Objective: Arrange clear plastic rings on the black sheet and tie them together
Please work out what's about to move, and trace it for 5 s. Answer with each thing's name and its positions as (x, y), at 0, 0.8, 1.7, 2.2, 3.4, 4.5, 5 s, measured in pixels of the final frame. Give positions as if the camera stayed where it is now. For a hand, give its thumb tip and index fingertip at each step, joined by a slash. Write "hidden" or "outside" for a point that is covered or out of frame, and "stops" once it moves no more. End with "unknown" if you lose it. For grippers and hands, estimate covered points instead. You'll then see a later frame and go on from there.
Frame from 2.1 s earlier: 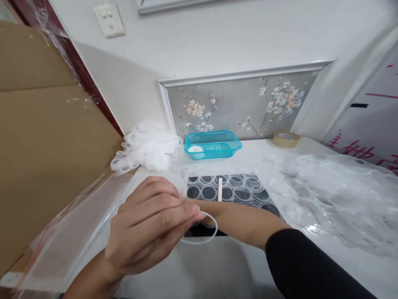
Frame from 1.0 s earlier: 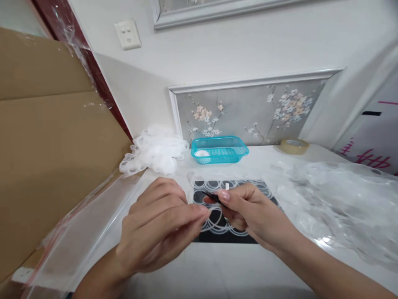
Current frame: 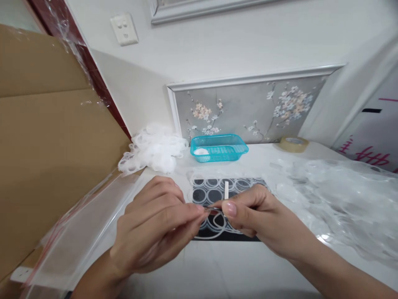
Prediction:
blue and black thread snips: (220, 208) (221, 212) (222, 214) (220, 215) (229, 202) (221, 212) (220, 212)
left hand: (197, 210)/(204, 217) (197, 214)/(201, 216) (199, 211)/(202, 222) (200, 210)/(200, 222) (200, 213)/(196, 226) (201, 209)/(198, 222) (200, 210)/(199, 222)
right hand: (222, 204)/(256, 226) (221, 209)/(232, 240) (223, 209)/(243, 239) (222, 209)/(237, 246) (230, 200)/(266, 226) (223, 208)/(250, 234) (222, 208)/(254, 237)

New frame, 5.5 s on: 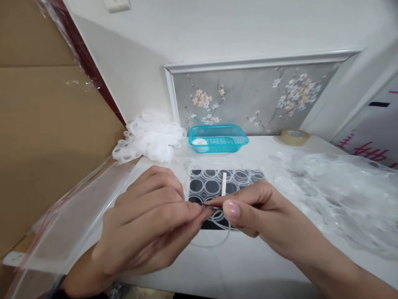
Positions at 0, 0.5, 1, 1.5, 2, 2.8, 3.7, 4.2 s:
clear plastic ring: (210, 228) (208, 219) (206, 220) (206, 224) (206, 223) (206, 225) (209, 220) (205, 218)
blue and black thread snips: (219, 208) (225, 197) (220, 204) (225, 201) (217, 208) (215, 211) (214, 171) (233, 194)
left hand: (198, 204)/(199, 217) (198, 201)/(196, 215) (195, 199)/(195, 212) (199, 205)/(197, 216) (199, 205)/(193, 217) (202, 207)/(190, 220) (204, 201)/(190, 217) (197, 200)/(211, 208)
right hand: (220, 209)/(235, 247) (230, 193)/(259, 229) (225, 200)/(250, 231) (229, 199)/(267, 225) (220, 206)/(244, 241) (219, 210)/(214, 232) (215, 167)/(211, 180) (213, 214)/(208, 202)

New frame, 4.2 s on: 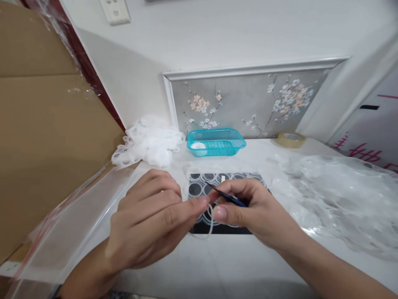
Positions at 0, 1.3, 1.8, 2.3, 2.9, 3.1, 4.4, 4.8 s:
clear plastic ring: (202, 221) (213, 221) (213, 219) (208, 214) (207, 218) (207, 215) (208, 219) (209, 220)
blue and black thread snips: (229, 197) (240, 200) (227, 197) (229, 199) (227, 204) stops
right hand: (209, 217)/(205, 206) (222, 223)/(224, 220) (223, 201)/(203, 197) (224, 199)/(213, 199) (223, 207)/(209, 206) (223, 208)/(208, 203) (222, 205)/(216, 222) (221, 203)/(213, 211)

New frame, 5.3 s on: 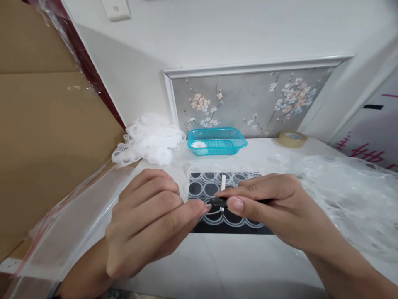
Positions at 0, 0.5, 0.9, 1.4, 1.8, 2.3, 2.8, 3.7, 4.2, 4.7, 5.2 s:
clear plastic ring: (210, 208) (207, 213) (207, 216) (209, 218) (209, 222) (207, 212) (206, 212) (205, 212) (199, 202) (166, 191) (159, 200)
blue and black thread snips: (228, 202) (227, 204) (227, 204) (227, 205) (225, 205) (236, 197) (225, 205) (223, 206) (204, 170) (170, 187) (148, 199)
left hand: (193, 200)/(201, 212) (191, 205)/(199, 210) (192, 204)/(201, 206) (190, 205)/(202, 209) (191, 207)/(203, 208) (200, 205)/(201, 211) (195, 203)/(195, 212) (195, 202)/(197, 214) (188, 192)/(191, 200) (160, 186)/(163, 184) (160, 191)/(154, 194)
right hand: (227, 204)/(219, 214) (223, 207)/(212, 213) (225, 206)/(222, 223) (224, 205)/(223, 223) (221, 205)/(216, 220) (232, 199)/(222, 199) (222, 209)/(207, 207) (219, 206)/(218, 226) (198, 173)/(198, 185) unknown

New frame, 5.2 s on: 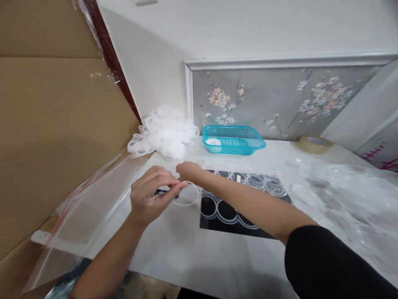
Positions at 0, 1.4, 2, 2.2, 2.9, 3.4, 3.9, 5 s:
clear plastic ring: (185, 194) (292, 217) (291, 226) (294, 220) (300, 231) (297, 235) (298, 234) (277, 212)
left hand: (185, 184)/(181, 186) (273, 207)/(277, 200) (266, 204)/(276, 207) (266, 198)/(272, 205) (284, 223)/(287, 216) (275, 218)/(282, 215) (270, 216)/(277, 218) (279, 212)/(276, 218)
right hand: (176, 179)/(178, 173) (300, 212)/(299, 214) (291, 217)/(288, 223) (297, 215)/(291, 220) (296, 225)/(294, 230) (291, 228)/(285, 224) (290, 226)/(293, 224) (282, 201)/(261, 180)

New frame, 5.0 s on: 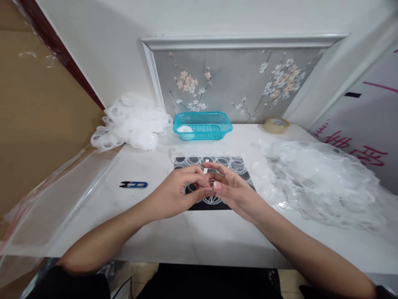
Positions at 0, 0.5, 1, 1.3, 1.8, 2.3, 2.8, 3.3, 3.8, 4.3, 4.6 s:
clear plastic ring: (211, 191) (210, 194) (225, 182) (227, 180) (185, 120) hidden hidden hidden hidden hidden hidden
flat white stick tool: (206, 168) (206, 168) (206, 168) (206, 168) (206, 168) (206, 168) (206, 168) (206, 173) (209, 179) (204, 180) (202, 185)
left hand: (212, 191)/(211, 196) (211, 183)/(209, 185) (221, 199)/(221, 192) (215, 193)/(219, 186) (191, 191)/(191, 188) (182, 194)/(183, 193) (179, 185)/(181, 186) (172, 182)/(179, 184) (175, 209)/(178, 199) (176, 218)/(178, 208) (181, 234)/(179, 211)
right hand: (213, 182)/(206, 165) (210, 185)/(215, 173) (223, 178)/(237, 181) (223, 171)/(236, 183) (185, 117)/(188, 120) (175, 132)/(177, 130) (183, 144)/(194, 148) (201, 176)/(208, 181) (192, 178)/(197, 184) (177, 188)/(180, 190) (177, 191)/(177, 192)

